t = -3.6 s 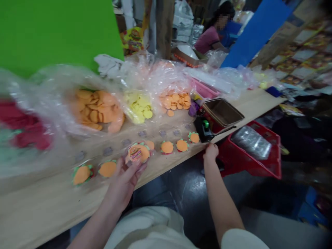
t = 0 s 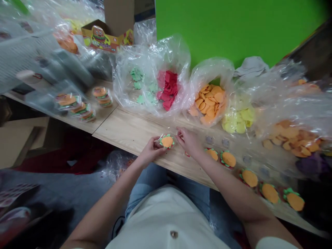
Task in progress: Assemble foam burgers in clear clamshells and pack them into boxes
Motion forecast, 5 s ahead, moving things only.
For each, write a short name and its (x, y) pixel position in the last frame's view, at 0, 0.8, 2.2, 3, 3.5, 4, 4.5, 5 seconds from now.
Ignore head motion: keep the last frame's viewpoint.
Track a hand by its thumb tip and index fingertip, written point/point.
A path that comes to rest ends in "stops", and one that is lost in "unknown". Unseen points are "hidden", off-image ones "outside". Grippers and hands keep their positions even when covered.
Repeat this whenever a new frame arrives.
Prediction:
foam burger in clear clamshell: (167, 142) (167, 143) (171, 156) (177, 191) (169, 208) (169, 212) (172, 212) (172, 219)
left hand: (166, 146)/(162, 139) (162, 139)/(160, 141) (176, 159)/(170, 146) (170, 178)/(172, 178) (166, 194)/(169, 194) (165, 206)/(169, 202) (171, 201)/(174, 199) (174, 209)/(176, 208)
right hand: (177, 136)/(176, 133) (173, 147)/(169, 140) (184, 141)/(184, 152) (186, 185)/(188, 193) (184, 210)/(183, 212) (180, 218)/(185, 220) (181, 207)/(184, 208) (179, 217)/(181, 218)

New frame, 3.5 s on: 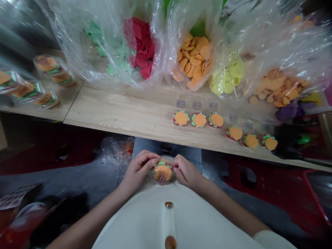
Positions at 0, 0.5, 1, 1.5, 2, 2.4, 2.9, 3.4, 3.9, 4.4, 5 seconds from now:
foam burger in clear clamshell: (162, 172) (163, 175) (165, 174) (165, 180) (171, 175) (174, 180) (176, 182) (175, 180) (176, 184) (175, 181) (193, 129)
left hand: (156, 161)/(160, 161) (155, 171)/(159, 167) (162, 166)/(164, 164) (165, 172)/(167, 170) (171, 168)/(171, 165) (175, 170)/(177, 170) (176, 172)/(179, 171) (178, 167)/(179, 170) (178, 177)/(181, 178) (177, 170)/(177, 171) (190, 129)/(191, 121)
right hand: (176, 170)/(175, 172) (173, 177)/(177, 178) (173, 168)/(175, 168) (171, 177)/(173, 177) (180, 171)/(184, 171) (181, 176)/(184, 177) (182, 179)/(186, 181) (183, 174)/(189, 178) (183, 183)/(186, 185) (182, 176)/(188, 180) (293, 142)/(279, 148)

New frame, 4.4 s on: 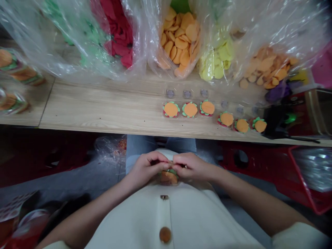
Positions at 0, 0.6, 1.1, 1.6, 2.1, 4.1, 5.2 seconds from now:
foam burger in clear clamshell: (168, 176) (184, 120) (200, 113) (202, 107) (171, 105) hidden (31, 106)
foam burger in clear clamshell: (171, 109) (171, 109) (171, 109) (171, 109) (171, 109) (171, 109) (156, 118)
left hand: (169, 164)/(169, 165) (178, 121)/(179, 112) (190, 104)/(194, 101) (188, 102)/(195, 99) (165, 100)/(166, 94) unknown
right hand: (174, 169)/(181, 172) (280, 124)/(267, 131) (293, 130)/(293, 132) unknown

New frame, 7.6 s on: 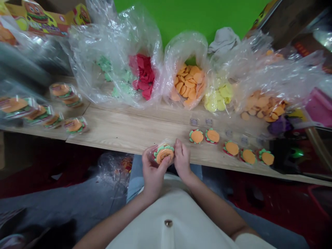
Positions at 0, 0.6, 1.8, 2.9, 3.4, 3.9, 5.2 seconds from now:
foam burger in clear clamshell: (164, 155) (169, 186) (172, 192) (198, 157) (191, 147) (186, 140) (166, 135)
left hand: (168, 156)/(156, 149) (166, 185)/(167, 174) (169, 183)/(167, 178) (190, 157)/(191, 149) unknown
right hand: (178, 142)/(174, 152) (167, 167)/(171, 174) (177, 183)/(181, 182) (231, 156)/(221, 162) (307, 165)/(310, 167) unknown

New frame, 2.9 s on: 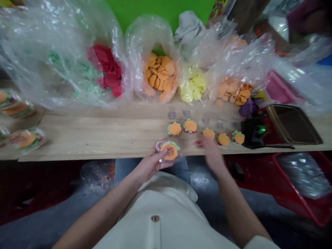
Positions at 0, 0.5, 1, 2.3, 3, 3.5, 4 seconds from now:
foam burger in clear clamshell: (169, 151) (160, 142) (153, 135) (146, 131) (63, 104) (31, 98) outside
right hand: (205, 143)/(198, 151) (270, 139)/(272, 141) unknown

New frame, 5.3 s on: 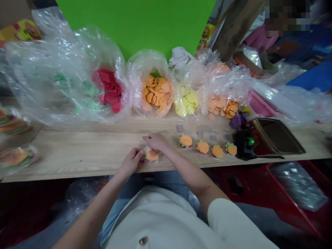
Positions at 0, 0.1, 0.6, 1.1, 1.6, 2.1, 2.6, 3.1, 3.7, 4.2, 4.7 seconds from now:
foam burger in clear clamshell: (152, 154) (152, 158) (153, 188) (154, 167) (147, 157) (144, 197) (142, 211) (150, 205) (154, 209) (160, 151) (162, 151)
left hand: (145, 150)/(143, 154) (145, 152)/(143, 156) (153, 195)/(153, 180) (157, 174)/(151, 158) (150, 162)/(139, 153) (143, 200)/(144, 188) (138, 203)/(143, 201) (144, 199)/(145, 194) (151, 197)/(154, 196) (160, 149)/(157, 147) (162, 148)/(160, 144)
right hand: (143, 135)/(148, 143) (144, 138)/(148, 146) (148, 163)/(151, 174) (165, 150)/(164, 161) (164, 149)/(159, 159) (149, 188)/(155, 191) (146, 203)/(150, 205) (154, 199)/(158, 200) (159, 202)/(162, 204) (257, 152)/(258, 155) unknown

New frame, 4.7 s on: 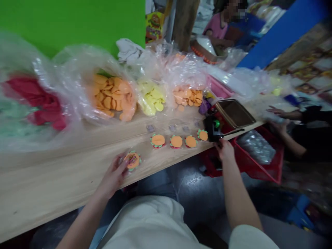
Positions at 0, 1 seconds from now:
foam burger in clear clamshell: (132, 161) (105, 170)
left hand: (129, 159)/(128, 154) (97, 167)/(102, 162)

